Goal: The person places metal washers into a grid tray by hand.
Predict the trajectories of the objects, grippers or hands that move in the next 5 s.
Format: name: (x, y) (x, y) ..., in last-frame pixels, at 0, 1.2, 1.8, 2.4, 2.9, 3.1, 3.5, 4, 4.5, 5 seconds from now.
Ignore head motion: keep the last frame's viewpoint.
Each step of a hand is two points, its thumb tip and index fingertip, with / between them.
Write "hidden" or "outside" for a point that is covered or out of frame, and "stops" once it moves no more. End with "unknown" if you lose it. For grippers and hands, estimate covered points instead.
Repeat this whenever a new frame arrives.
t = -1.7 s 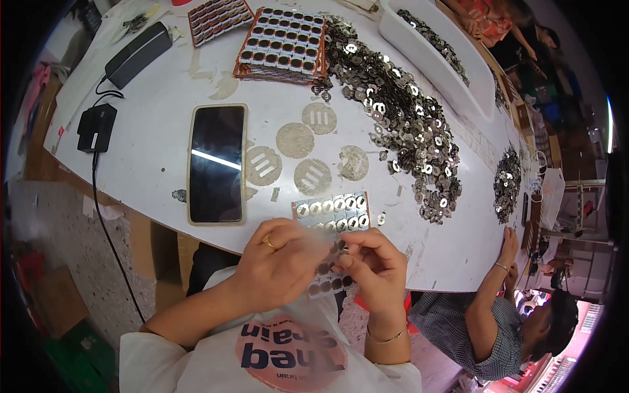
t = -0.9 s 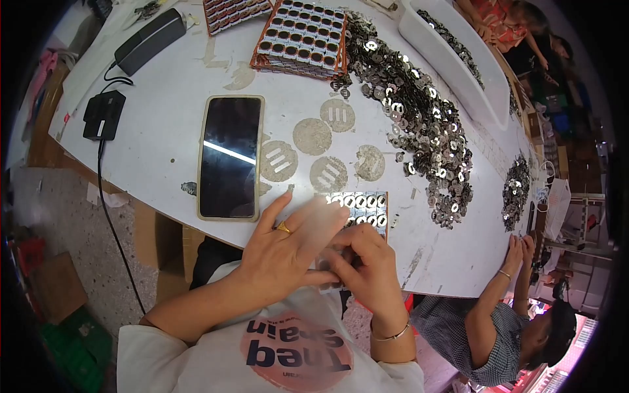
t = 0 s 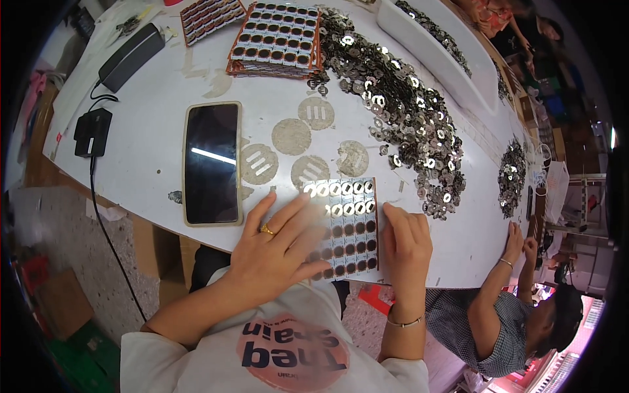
small metal washer: (385, 207) (332, 228) hidden hidden hidden hidden hidden hidden hidden hidden
small metal washer: hidden hidden hidden (382, 185) (335, 228) (335, 230) (335, 230) (336, 231) (332, 230) hidden
small metal washer: hidden hidden hidden hidden hidden hidden hidden hidden (379, 188) (334, 227)
left hand: (321, 266)/(314, 234) (322, 277)/(310, 236) (325, 291)/(320, 236) (324, 287)/(316, 237) stops
right hand: (392, 222)/(388, 205) (334, 233)/(339, 225) (405, 178)/(404, 158) (389, 193)/(387, 174) (343, 235)/(340, 229) (346, 231)/(342, 225) (345, 232)/(341, 225) (340, 238)/(346, 230) (389, 194)/(389, 176) (345, 231)/(338, 216)

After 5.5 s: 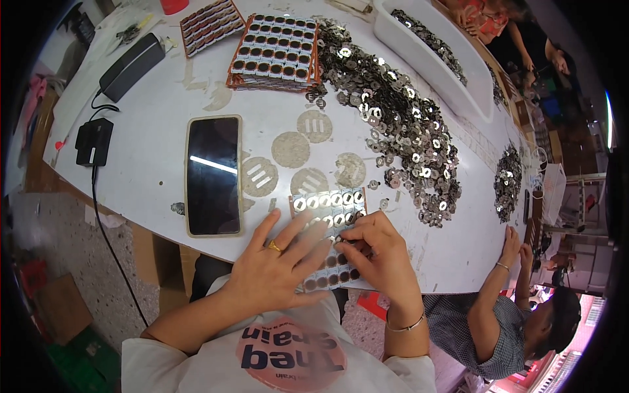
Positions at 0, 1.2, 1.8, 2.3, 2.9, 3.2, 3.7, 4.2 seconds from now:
small metal washer: (374, 185) (374, 185) (374, 185) (374, 185) (372, 179) (358, 233) (359, 234) (359, 224)
left hand: (319, 293)/(324, 247) (327, 279)/(333, 243) (325, 284)/(333, 243) (325, 290)/(332, 242) (323, 288)/(333, 241) (322, 289)/(334, 240) (323, 287)/(333, 239) (324, 283)/(334, 236)
right hand: (344, 248)/(347, 235) (347, 248)/(342, 233) (346, 242)/(349, 233) (347, 244)/(353, 239) (378, 198)/(376, 176) (364, 239)/(362, 232) (360, 239)/(362, 232) (390, 198)/(392, 185)

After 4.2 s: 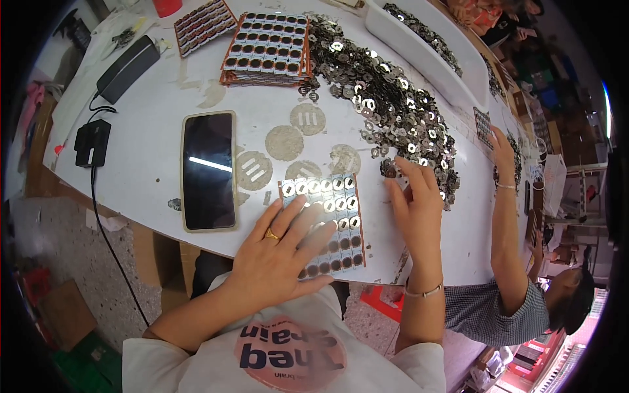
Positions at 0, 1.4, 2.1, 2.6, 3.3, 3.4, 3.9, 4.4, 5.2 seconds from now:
grid tray with orange edges: (321, 226) (333, 220) stops
small metal washer: hidden (316, 248) (326, 253) (320, 255) (326, 240) (327, 230) (317, 245) (317, 244) hidden
left hand: (323, 277)/(331, 229) (322, 276)/(316, 215) (311, 260)/(314, 251) (309, 253)/(316, 249) (309, 259)/(310, 249) (311, 258)/(312, 246) (314, 272)/(310, 231) (318, 277)/(312, 233) (316, 277)/(310, 250)
right hand: (387, 189)/(388, 176) (324, 251)/(320, 242) (325, 262)/(319, 240) (318, 256)/(317, 238) (330, 253)/(329, 241) (330, 248)/(330, 230) (329, 250)/(328, 243) (323, 249)/(320, 241) (339, 247)/(338, 233)

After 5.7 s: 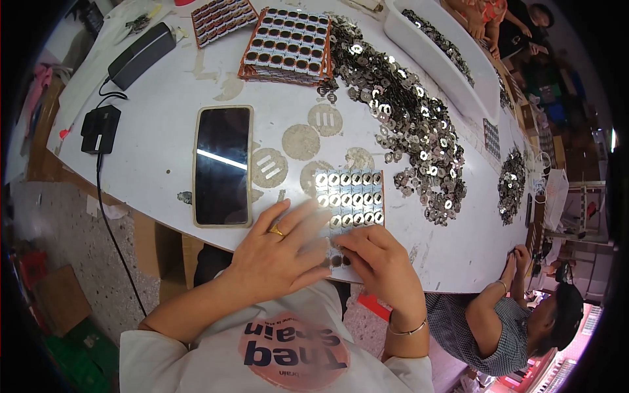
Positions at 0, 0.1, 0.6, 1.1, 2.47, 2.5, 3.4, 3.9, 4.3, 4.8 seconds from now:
small metal washer: hidden hidden hidden hidden (395, 209) (382, 221) (338, 240) (341, 238) (342, 240) hidden
right hand: (348, 251)/(342, 239) (348, 250)/(342, 238) (355, 249)/(342, 240) (340, 247)/(340, 241) (394, 212)/(395, 198) (384, 217)/(384, 204) (348, 244)/(343, 238) (344, 244)/(346, 235) (353, 243)/(355, 230) (375, 218)/(373, 210)

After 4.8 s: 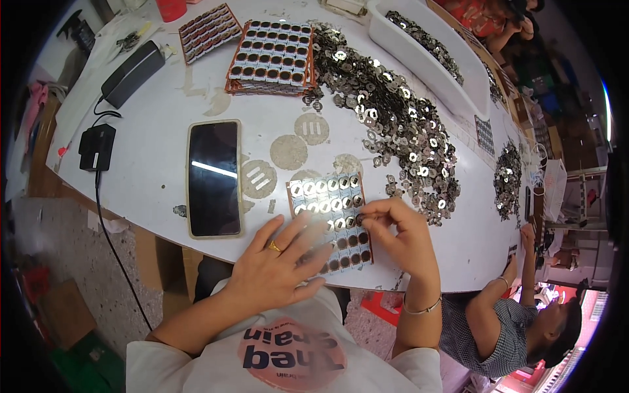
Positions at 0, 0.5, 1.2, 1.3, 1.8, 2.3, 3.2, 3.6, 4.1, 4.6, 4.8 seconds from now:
small metal washer: (361, 217) (338, 245) hidden hidden hidden hidden hidden hidden hidden hidden hidden
small metal washer: hidden hidden hidden hidden (400, 190) (389, 187) hidden hidden (349, 235) stops
left hand: (316, 280)/(324, 252) (318, 278)/(324, 254) (313, 278)/(320, 253) (313, 278)/(321, 252) (312, 276)/(320, 251) (314, 278)/(318, 251) (323, 264)/(323, 238) (325, 268)/(329, 243) (325, 271)/(331, 248) stops
right hand: (368, 222)/(365, 214) (348, 249)/(342, 238) (368, 229)/(370, 213) (389, 207)/(393, 186) (401, 199)/(400, 182) (393, 195)/(392, 178) (374, 221)/(376, 218) (356, 242)/(354, 237) (352, 238)/(350, 233) (352, 242)/(354, 233) (378, 223)/(379, 210)

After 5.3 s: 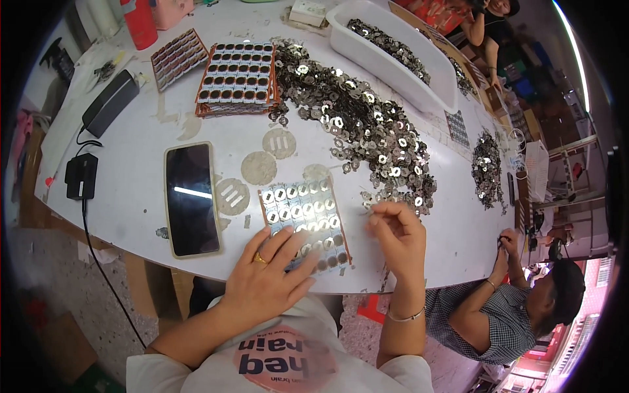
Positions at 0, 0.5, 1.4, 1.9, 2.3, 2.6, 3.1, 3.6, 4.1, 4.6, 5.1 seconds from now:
small metal washer: (371, 211) (337, 238) (340, 234) hidden hidden hidden hidden hidden hidden hidden hidden
small metal washer: hidden hidden hidden (329, 257) (293, 268) (293, 269) (292, 272) (296, 270) hidden hidden hidden
small metal washer: hidden hidden hidden hidden hidden hidden hidden hidden (346, 238) (308, 266) (310, 264)
left hand: (307, 280)/(313, 255) (307, 281)/(312, 256) (309, 275)/(316, 249) (298, 282)/(298, 236) (297, 284)/(299, 234) (294, 285)/(299, 235) (292, 285)/(299, 238) (301, 285)/(303, 236) (294, 286)/(300, 269) (293, 285)/(297, 273) (294, 283)/(296, 271)
right hand: (369, 221)/(370, 209) (337, 243)/(339, 236) (364, 213)/(360, 194) (335, 253)/(332, 230) (303, 271)/(298, 253) (299, 274)/(296, 260) (299, 277)/(296, 269) (361, 218)/(361, 198) (354, 234)/(348, 229) (316, 268)/(311, 262) (314, 269)/(315, 256)

